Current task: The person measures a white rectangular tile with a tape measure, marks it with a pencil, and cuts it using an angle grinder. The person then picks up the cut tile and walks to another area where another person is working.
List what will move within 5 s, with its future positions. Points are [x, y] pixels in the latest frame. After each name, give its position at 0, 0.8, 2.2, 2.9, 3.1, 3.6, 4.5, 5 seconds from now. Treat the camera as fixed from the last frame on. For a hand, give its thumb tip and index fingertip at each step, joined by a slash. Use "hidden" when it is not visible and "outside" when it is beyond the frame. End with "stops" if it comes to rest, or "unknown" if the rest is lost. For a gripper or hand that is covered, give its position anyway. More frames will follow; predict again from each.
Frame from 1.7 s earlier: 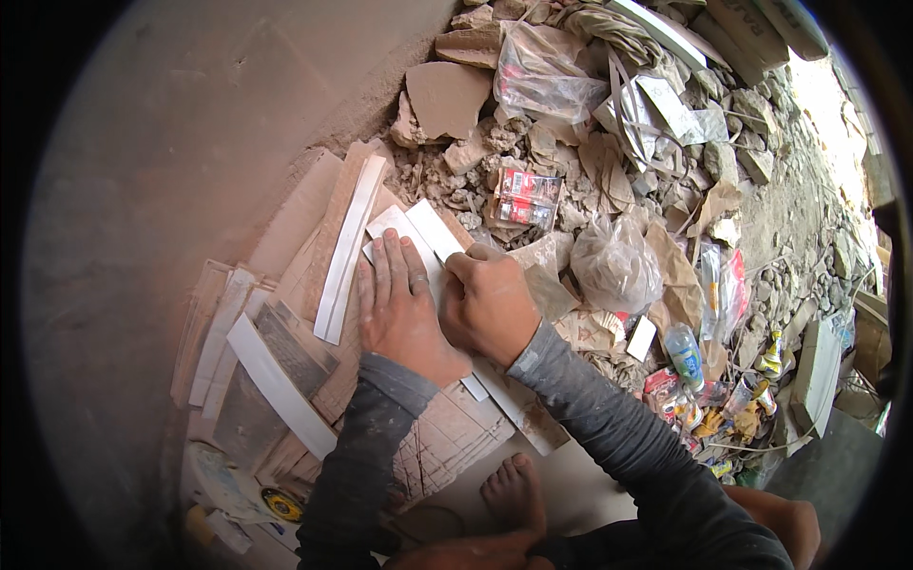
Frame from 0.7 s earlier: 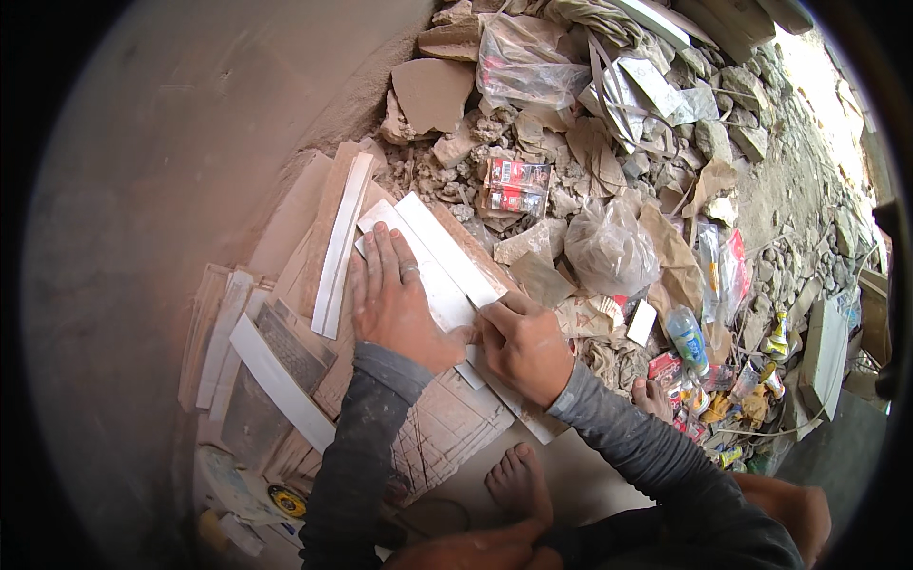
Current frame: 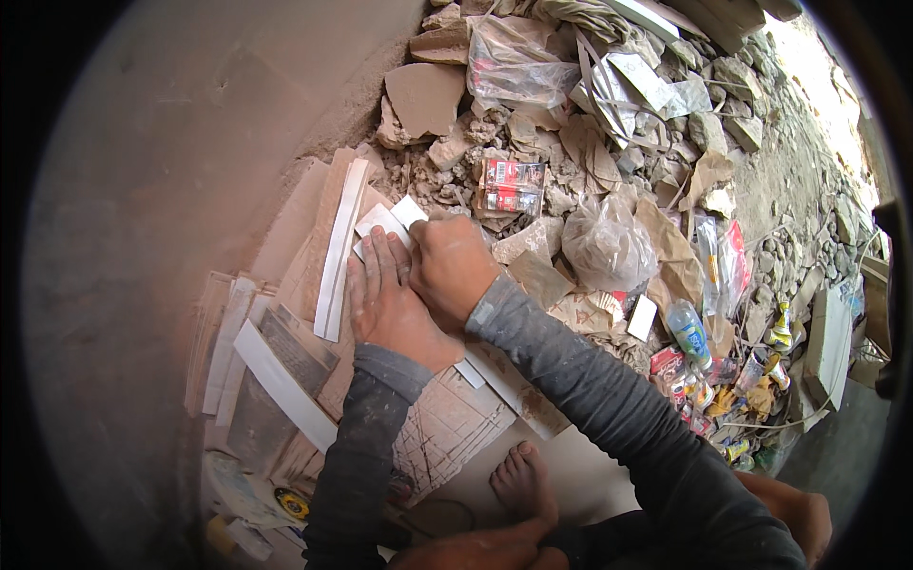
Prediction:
long stained white tile strip: [471, 349] [448, 302] [445, 304] [450, 306] hidden hidden [447, 305] [456, 295]
slim metal marking knife: [483, 321] [496, 336] [485, 321] [518, 359] [544, 367] [522, 362] hidden hidden
left hand: [448, 322]/[384, 234] [468, 325]/[383, 233] stops
right hand: [425, 256]/[432, 257] [511, 364]/[511, 353] [503, 354]/[502, 342] [526, 372]/[529, 371] [561, 388]/[558, 378] [536, 384]/[535, 373] [380, 202]/[390, 199] [512, 409]/[543, 365]

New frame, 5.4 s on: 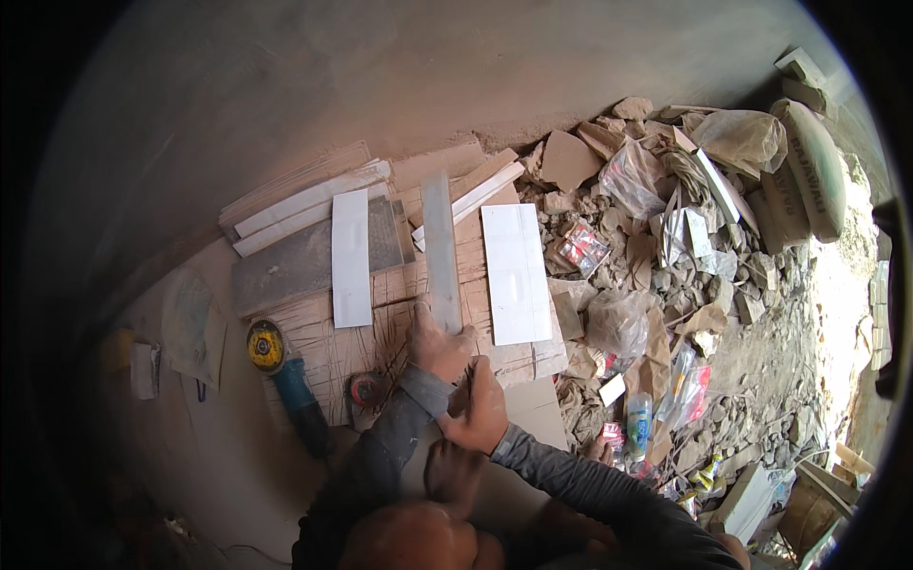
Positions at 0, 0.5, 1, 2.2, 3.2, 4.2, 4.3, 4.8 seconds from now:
white rectangular tile: [515, 274] [517, 272] [522, 291] [449, 280] [413, 305] [525, 275] stops
long stained white tile strip: [441, 271] [421, 284] [415, 277] [415, 305] stops
slim metal marking knife: hidden hidden hidden [461, 363] hidden [382, 329] stops
teal angle grinder: [291, 385] [291, 385] [291, 385] [291, 385] [291, 385] [291, 385] [296, 385] [322, 332]
left hand: [471, 328]/[431, 292] [438, 309]/[399, 287] [452, 306]/[423, 290] [415, 286]/[438, 294] [365, 300]/[390, 319] [361, 391]/[343, 388] [323, 408]/[288, 408] [375, 383]/[332, 363]
right hand: [443, 396]/[473, 367] [528, 262]/[545, 265] [542, 277]/[545, 280] [462, 366]/[484, 342] [465, 302]/[451, 303] [546, 270]/[552, 269] [541, 269]/[553, 262] [332, 389]/[368, 359]

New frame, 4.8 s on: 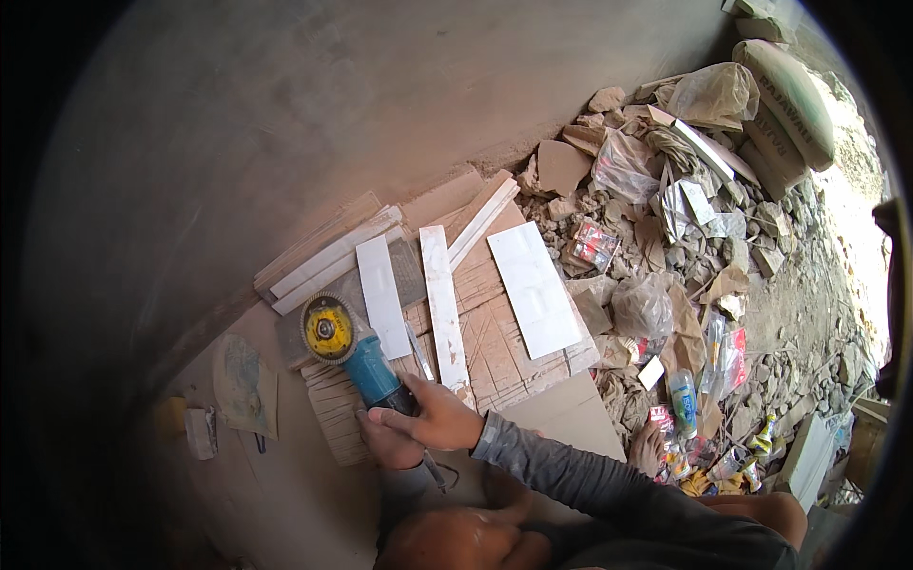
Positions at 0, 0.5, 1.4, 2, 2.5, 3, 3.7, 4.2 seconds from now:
teal angle grinder: [367, 368] [537, 294] [483, 299] [508, 274] [499, 250] stops
left hand: [423, 407]/[381, 395] [565, 389]/[560, 354] [543, 387]/[532, 352] [552, 373]/[536, 333] [504, 263]/[504, 261] [501, 253]/[504, 257] stops
right hand: [383, 414]/[412, 385] [523, 331]/[520, 313] [466, 331]/[503, 316] [501, 335]/[518, 298] [489, 303]/[521, 290] [480, 294]/[516, 285] stops

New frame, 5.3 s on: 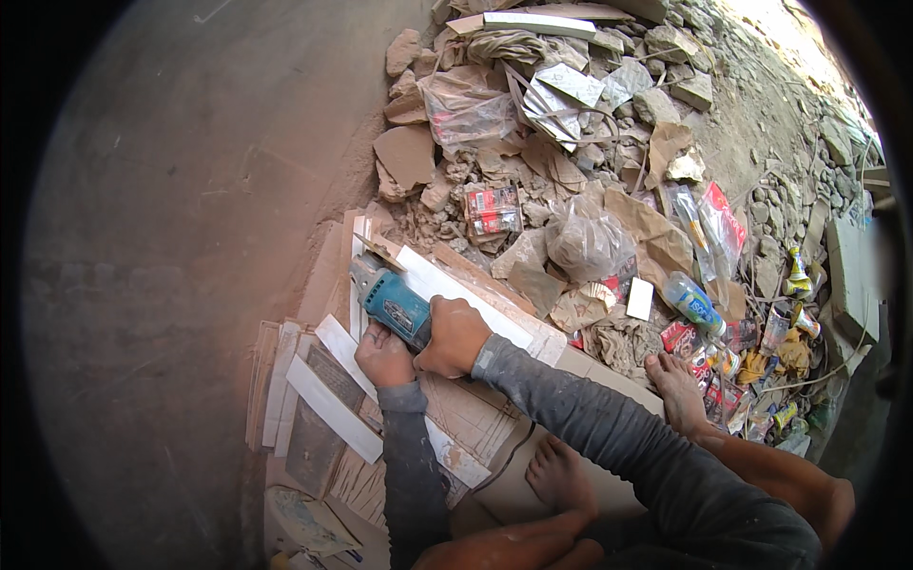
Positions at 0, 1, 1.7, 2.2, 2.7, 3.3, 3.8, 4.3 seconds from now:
teal angle grinder: [394, 302] [401, 309] [407, 314] [411, 318] [416, 323] [420, 326] [424, 329] [430, 334]
right hand: [425, 358]/[444, 320] [434, 363]/[451, 329] [442, 367]/[457, 334] [447, 370]/[460, 336] [447, 374]/[467, 340] [452, 379]/[471, 344] [457, 381]/[474, 348] [464, 386]/[482, 352]

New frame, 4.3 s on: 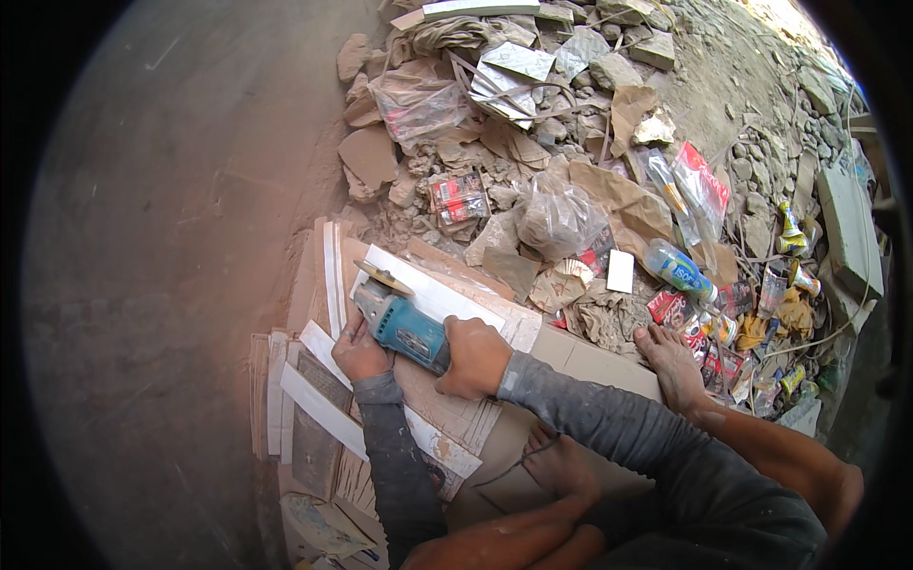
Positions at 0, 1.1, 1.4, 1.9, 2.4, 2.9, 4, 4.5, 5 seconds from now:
teal angle grinder: [407, 329] [417, 335] [421, 337] [423, 336] [427, 340] [432, 343] [444, 351] [450, 354] [454, 356]
right hand: [445, 378]/[460, 342] [460, 381]/[470, 347] [458, 385]/[474, 350] [459, 386]/[475, 349] [464, 389]/[480, 352] [475, 390]/[485, 355] [486, 397]/[499, 363] [493, 400]/[504, 365] [497, 402]/[507, 367]

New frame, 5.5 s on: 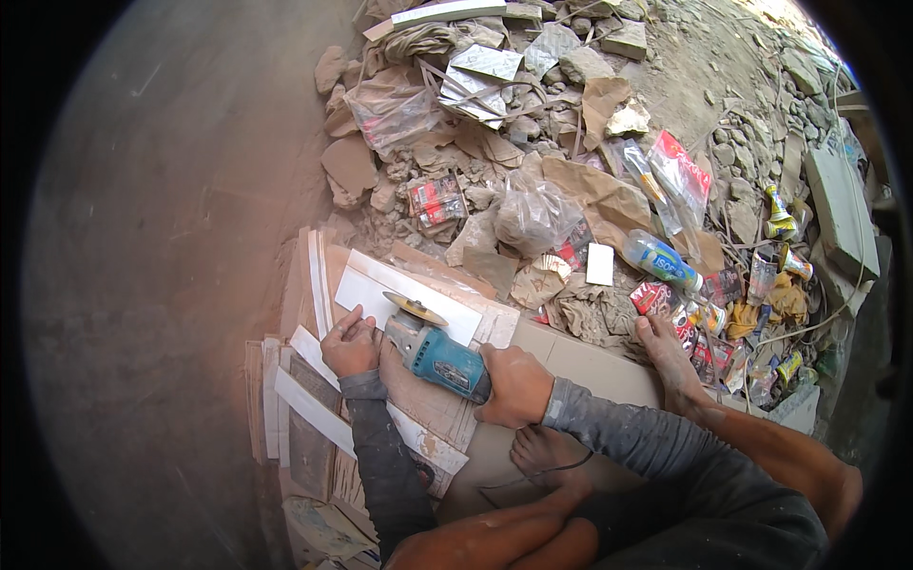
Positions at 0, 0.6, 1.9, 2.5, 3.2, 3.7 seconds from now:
teal angle grinder: [444, 361] [446, 362] [458, 368] [462, 370] [467, 372] [471, 374]
right hand: [481, 408]/[494, 367] [484, 408]/[497, 367] [500, 412]/[508, 376] [504, 416]/[514, 378] [510, 418]/[518, 383] [514, 420]/[519, 383]

